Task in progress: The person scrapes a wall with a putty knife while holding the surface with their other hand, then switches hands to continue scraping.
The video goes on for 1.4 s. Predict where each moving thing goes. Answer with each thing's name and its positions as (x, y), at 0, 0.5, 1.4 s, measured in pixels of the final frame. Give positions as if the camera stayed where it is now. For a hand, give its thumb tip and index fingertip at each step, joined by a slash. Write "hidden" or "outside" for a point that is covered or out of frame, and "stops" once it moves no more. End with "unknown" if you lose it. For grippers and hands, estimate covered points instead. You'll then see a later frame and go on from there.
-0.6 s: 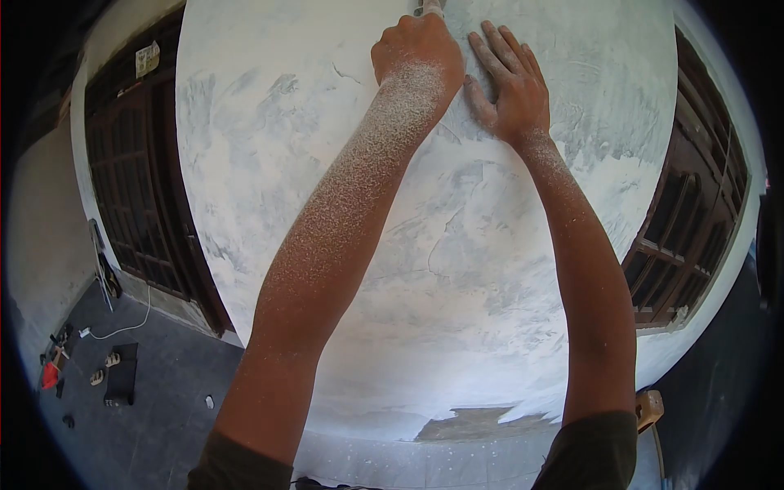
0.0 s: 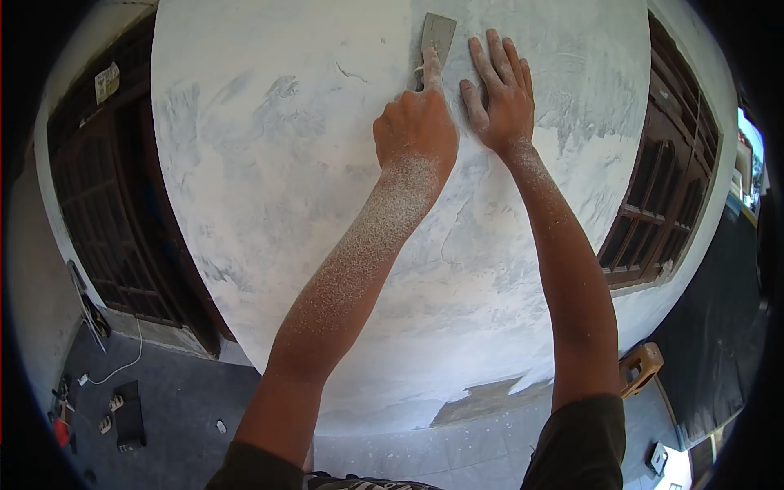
metal putty knife: (434, 51) (420, 76) (428, 67)
left hand: (436, 96)/(422, 51) (423, 122)/(406, 82) (429, 125)/(408, 98)
right hand: (463, 82)/(471, 38) (461, 84)/(469, 41) (427, 88)/(429, 89)

